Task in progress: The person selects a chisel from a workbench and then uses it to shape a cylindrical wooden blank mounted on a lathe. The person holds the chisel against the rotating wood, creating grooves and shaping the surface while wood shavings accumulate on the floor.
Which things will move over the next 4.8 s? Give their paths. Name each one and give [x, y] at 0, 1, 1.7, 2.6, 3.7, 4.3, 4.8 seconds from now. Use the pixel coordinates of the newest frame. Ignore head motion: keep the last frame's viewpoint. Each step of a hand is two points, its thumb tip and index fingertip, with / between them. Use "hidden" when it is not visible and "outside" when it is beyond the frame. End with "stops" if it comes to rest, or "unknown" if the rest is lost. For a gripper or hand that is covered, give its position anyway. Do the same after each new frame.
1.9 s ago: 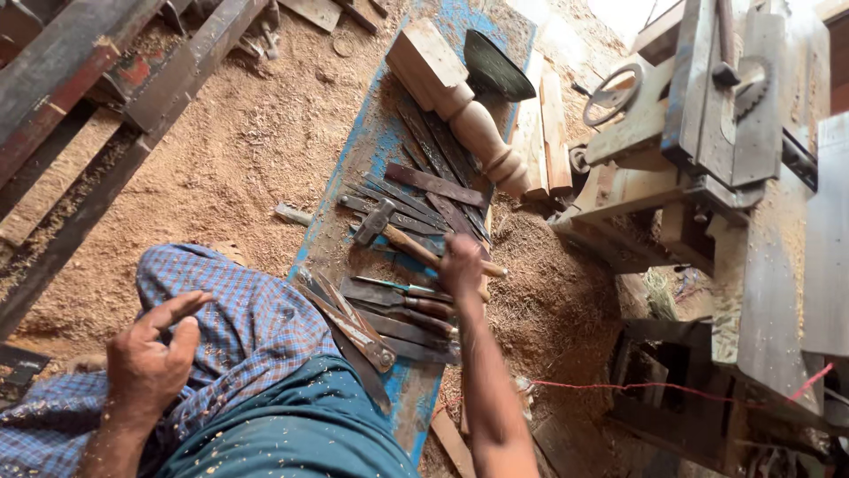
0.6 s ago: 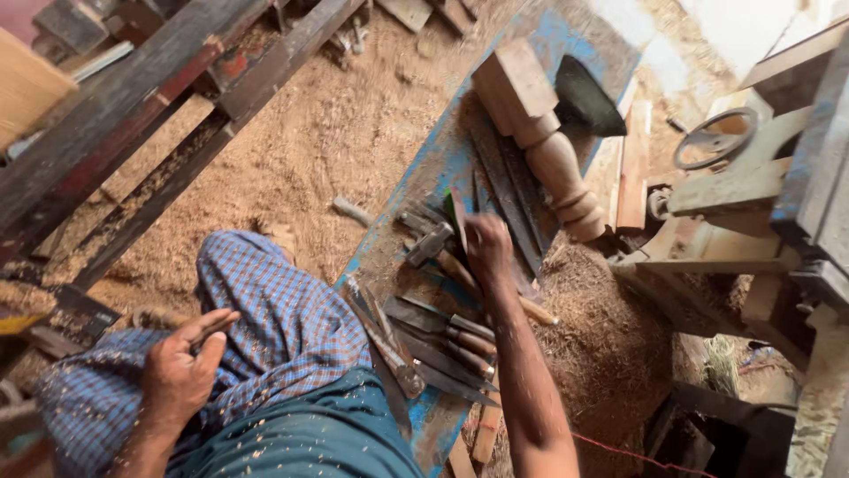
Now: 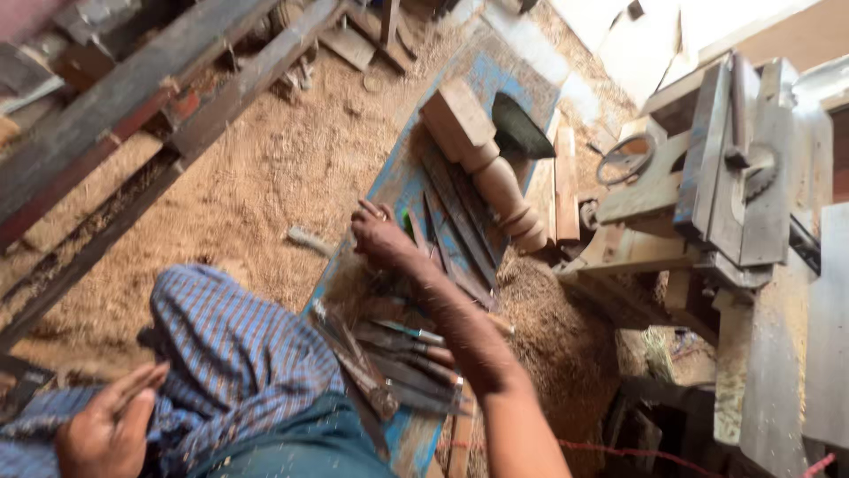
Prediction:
metal divider caliper: hidden [388, 301] [502, 300] [488, 261] [516, 297] [518, 291] [505, 275]
left hand: [148, 386]/[150, 363] [345, 293]/[362, 295] [271, 359]/[276, 348] [277, 360]/[286, 346] [262, 348]/[268, 337] [267, 345]/[271, 334] [270, 344]/[276, 332]
right hand: [359, 251]/[358, 235] [447, 354]/[430, 342] [508, 294]/[501, 285] [486, 292]/[487, 295] [524, 298]/[510, 291] [525, 294]/[509, 295] [504, 293]/[499, 292]

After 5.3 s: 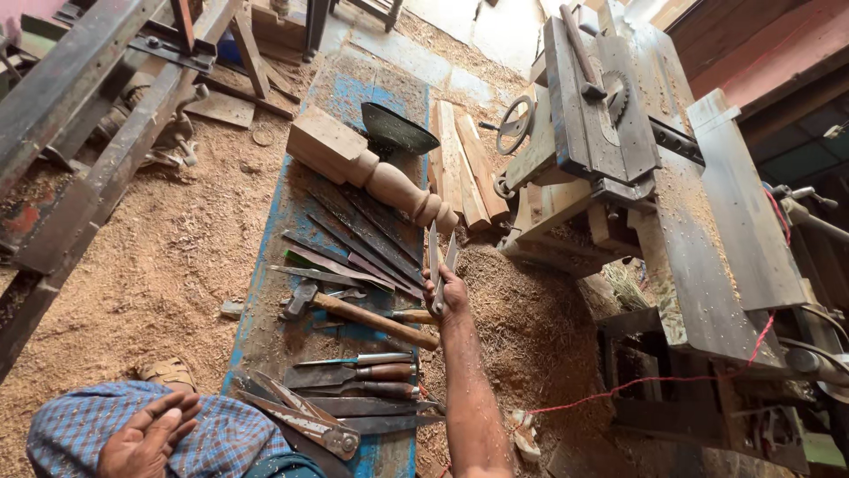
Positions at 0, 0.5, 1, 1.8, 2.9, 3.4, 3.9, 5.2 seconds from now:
metal divider caliper: [439, 266] [439, 263] [437, 267] [432, 268] [433, 270] [425, 267] [428, 259] outside
left hand: [170, 413]/[178, 397] [175, 407]/[182, 391] [182, 402]/[188, 388] [173, 412]/[181, 397] [163, 403]/[172, 389] [163, 411]/[169, 396] [172, 394]/[182, 379] outside
right hand: [446, 261]/[432, 262] [446, 262]/[433, 260] [442, 262]/[430, 261] [440, 262]/[428, 262] [440, 265]/[427, 265] [431, 262]/[419, 261] [435, 253]/[423, 255] outside

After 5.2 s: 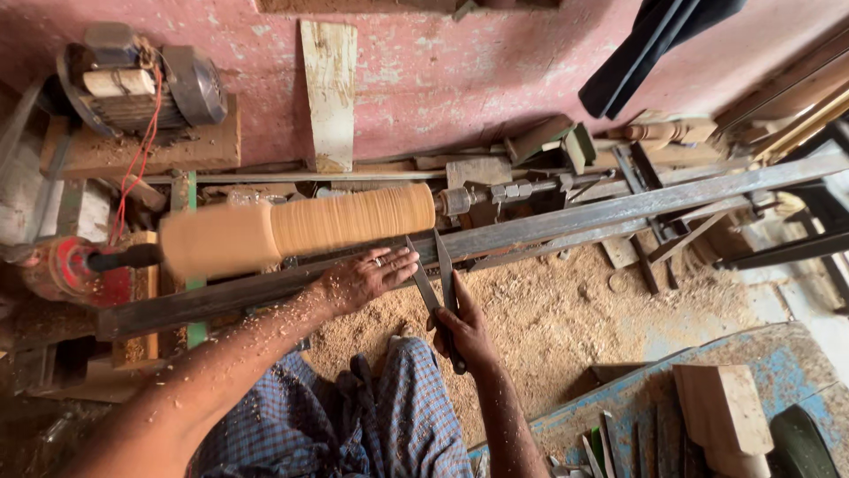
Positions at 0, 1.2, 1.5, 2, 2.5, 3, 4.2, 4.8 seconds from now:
metal divider caliper: [439, 299] [472, 324] [654, 452] [637, 442] [637, 442] [637, 442] hidden hidden
long flat dark steel chisel: outside outside outside outside outside outside [357, 354] [356, 348]
left hand: [380, 271]/[416, 266] [394, 317]/[411, 285] [364, 392]/[366, 379] [359, 403]/[362, 386] [356, 409]/[360, 395] [358, 437]/[365, 423] [348, 304]/[371, 292] [348, 296]/[371, 287]
right hand: [441, 307]/[456, 268] [469, 339]/[483, 310] outside outside outside [463, 461]/[470, 456] [349, 410]/[376, 358] [346, 408]/[373, 358]

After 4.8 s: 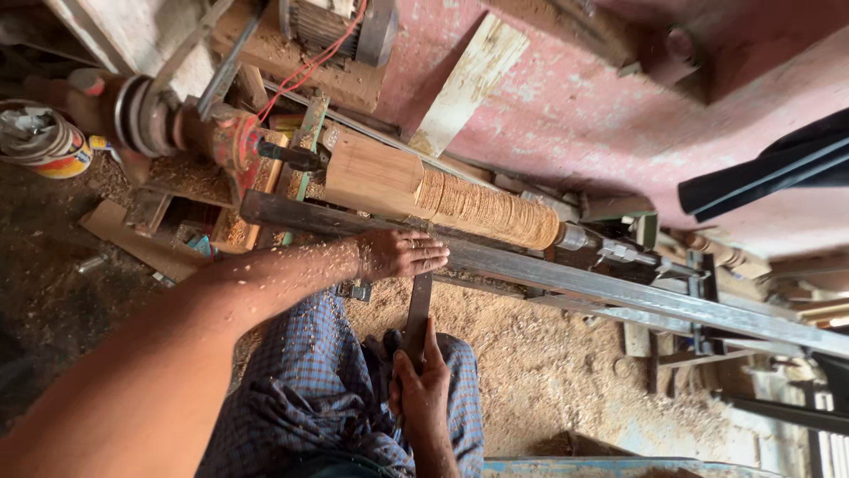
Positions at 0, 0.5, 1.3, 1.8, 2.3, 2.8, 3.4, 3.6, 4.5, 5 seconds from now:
right hand: [398, 356]/[429, 324] [403, 357]/[432, 326] [414, 359]/[439, 326] [413, 352]/[437, 319] [418, 352]/[443, 320] [405, 351]/[432, 321] [422, 357]/[445, 319] [412, 358]/[437, 329] [416, 352]/[442, 324] [415, 350]/[439, 318]

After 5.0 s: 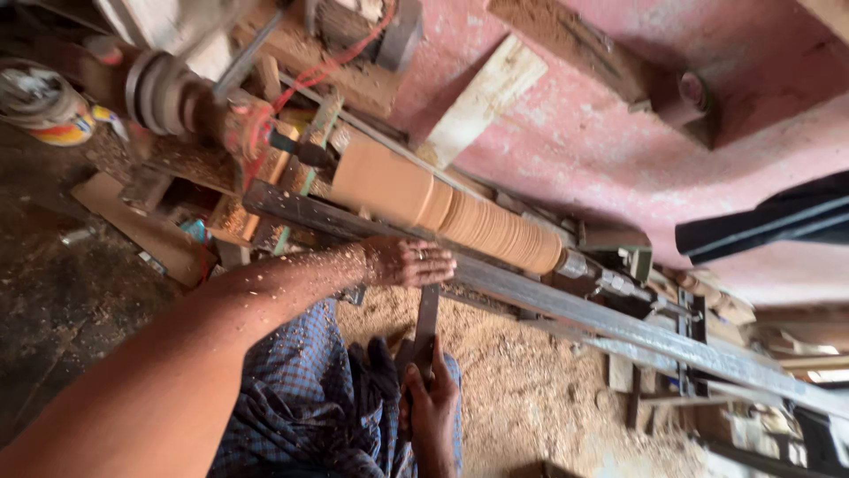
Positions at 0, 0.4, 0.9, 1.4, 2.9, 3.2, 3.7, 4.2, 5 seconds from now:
right hand: [408, 371]/[435, 340] [405, 369]/[435, 342] [419, 373]/[442, 341] [435, 380]/[455, 345] [407, 377]/[435, 347] [417, 377]/[442, 344] [426, 373]/[450, 340] stops

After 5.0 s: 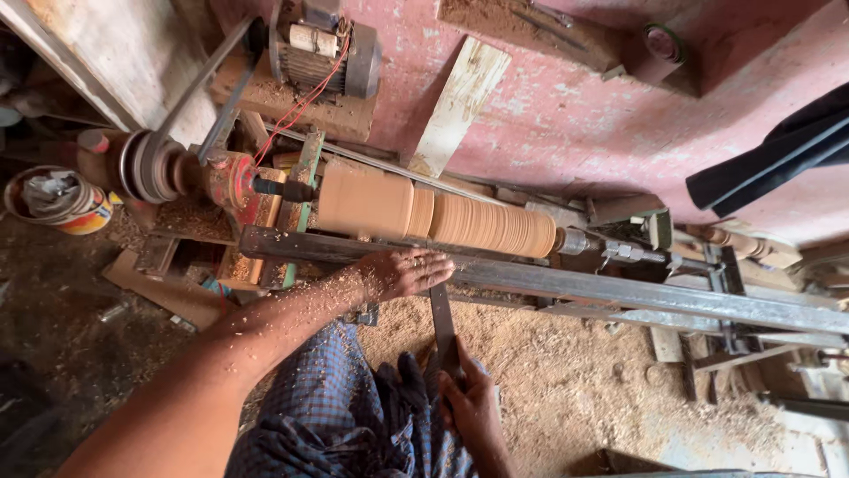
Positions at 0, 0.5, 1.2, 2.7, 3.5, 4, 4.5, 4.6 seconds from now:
long flat dark steel chisel: [443, 319] [445, 315] [444, 316] [451, 318] [463, 307] stops
left hand: [425, 271]/[452, 266] [421, 268]/[450, 261] [430, 273]/[460, 271] [442, 268]/[463, 266] [443, 259]/[463, 255] stops
right hand: [440, 377]/[459, 339] [440, 366]/[455, 327] [432, 378]/[457, 342] [442, 379]/[463, 341] [464, 366]/[477, 326] [458, 369]/[477, 331] [464, 368]/[478, 326] [452, 367]/[473, 330]

